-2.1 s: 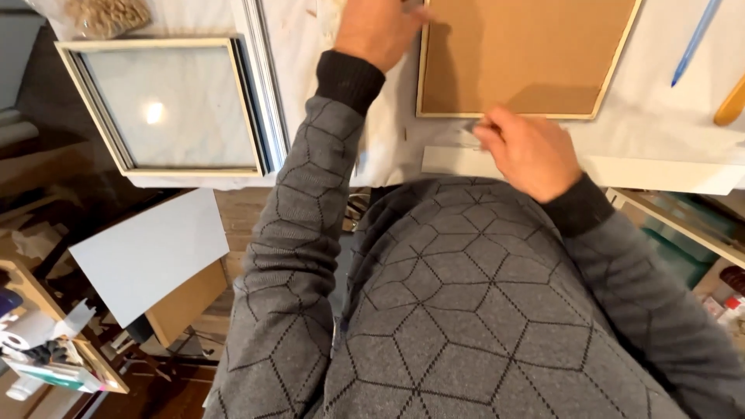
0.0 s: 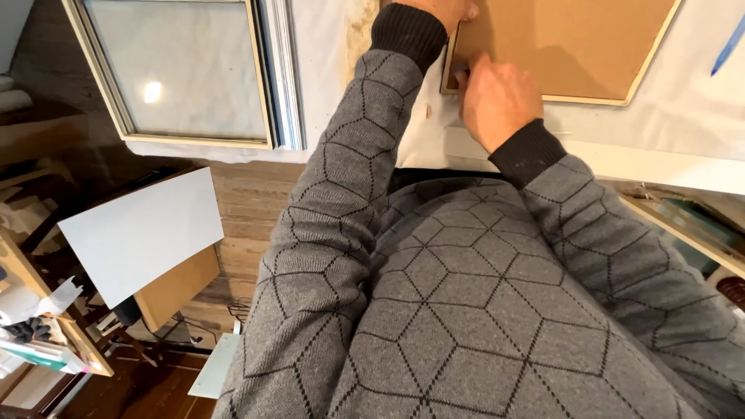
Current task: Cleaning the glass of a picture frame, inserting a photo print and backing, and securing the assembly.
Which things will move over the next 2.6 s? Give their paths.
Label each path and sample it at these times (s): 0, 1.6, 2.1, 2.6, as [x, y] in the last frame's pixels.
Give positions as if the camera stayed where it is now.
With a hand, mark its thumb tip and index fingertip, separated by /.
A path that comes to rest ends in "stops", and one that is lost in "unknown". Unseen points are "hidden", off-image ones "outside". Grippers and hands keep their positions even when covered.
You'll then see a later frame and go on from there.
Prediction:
picture frame with brown backing: [559, 35] hidden [571, 30] [573, 23]
black and yellow utility knife: [462, 79] [625, 187] [713, 116] [693, 154]
right hand: [463, 73]/[480, 77] [618, 114]/[627, 118] [678, 34]/[687, 33] [695, 62]/[698, 63]

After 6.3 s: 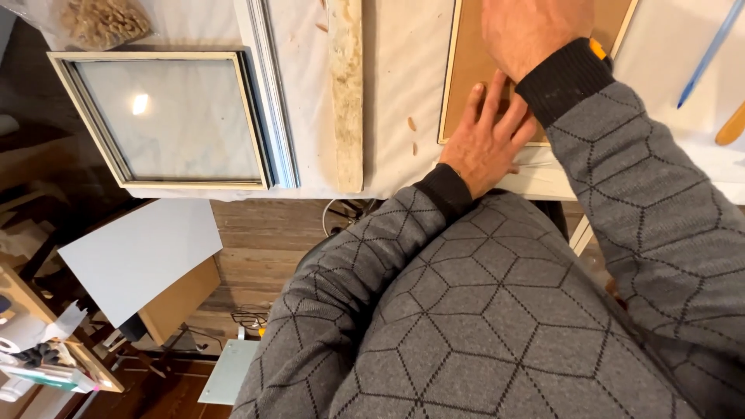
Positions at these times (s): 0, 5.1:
picture frame with brown backing: [512, 52] [560, 70]
black and yellow utility knife: [597, 51] [718, 203]
left hand: [516, 165]/[534, 104] [521, 31]/[504, 29]
right hand: outside/[512, 11] [723, 128]/[722, 102]

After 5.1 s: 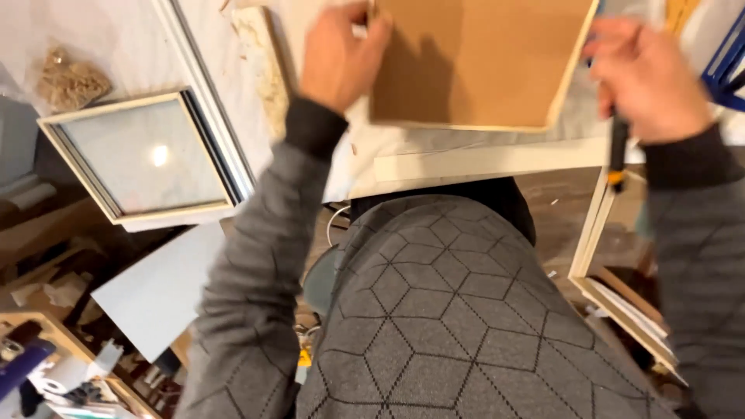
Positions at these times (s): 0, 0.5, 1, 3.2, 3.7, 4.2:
black and yellow utility knife: [618, 142] [596, 100] [569, 50] hidden hidden hidden
left hand: [383, 20]/[374, 23] [449, 157]/[445, 135] [446, 155]/[446, 135] [442, 108]/[443, 73] [441, 111]/[441, 77] [441, 111]/[444, 81]

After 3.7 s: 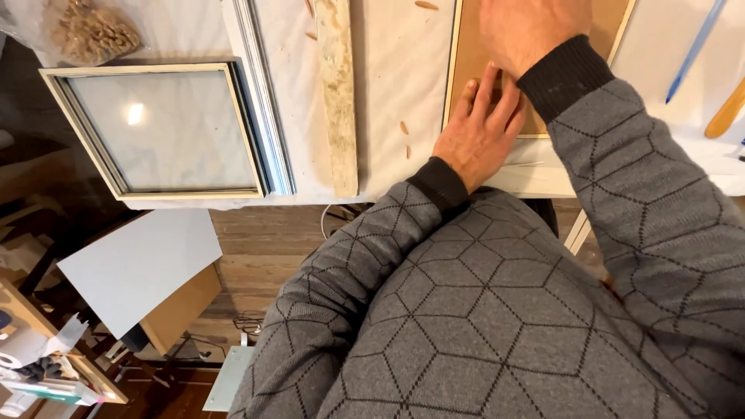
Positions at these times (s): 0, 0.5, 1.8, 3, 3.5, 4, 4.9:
picture frame with brown backing: [512, 52] [512, 52] [536, 65] hidden [549, 61] [544, 67] [548, 81]
black and yellow utility knife: hidden hidden [624, 166] [598, 152] [488, 111] [575, 114] [722, 121]
left hand: [508, 126]/[516, 91] [507, 127]/[517, 95] [456, 35]/[440, 43] unknown
right hand: [502, 2]/[511, 15] [482, 5]/[497, 6] [502, 119]/[513, 119] [485, 99]/[496, 99] [484, 100]/[499, 106] [485, 134]/[501, 140] [711, 129]/[716, 133]

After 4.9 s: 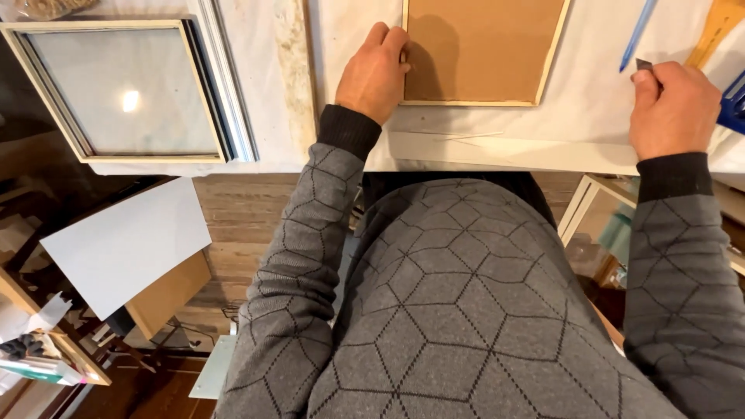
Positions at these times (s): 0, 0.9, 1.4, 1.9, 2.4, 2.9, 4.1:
picture frame with brown backing: [481, 37] [489, 25] [489, 25] [487, 20] [488, 31] stops
black and yellow utility knife: [645, 70] [653, 107] [657, 126] stops
left hand: [406, 65]/[402, 49] [403, 68]/[396, 48] [406, 35]/[399, 18] outside outside outside [475, 147]/[471, 143]

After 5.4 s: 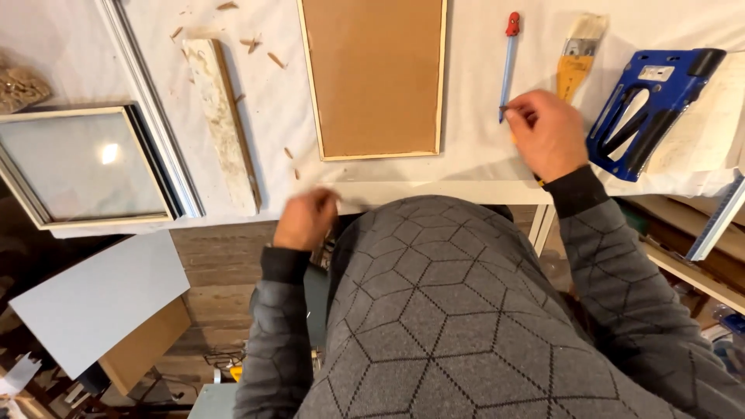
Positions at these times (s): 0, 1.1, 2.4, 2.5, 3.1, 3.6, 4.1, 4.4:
picture frame with brown backing: [376, 68] [382, 74] [369, 76] [369, 76] [369, 76] [377, 93] [395, 145] [375, 147]
worn whitish wooden block: [221, 123] [221, 123] [217, 90] [244, 86] [234, 61] stops
left hand: [332, 199]/[335, 197] [304, 17]/[299, 20] [237, 136]/[205, 130] [260, 135]/[230, 125] [286, 111]/[265, 82] [322, 124]/[309, 102] [323, 153]/[309, 141] [313, 178]/[301, 148]

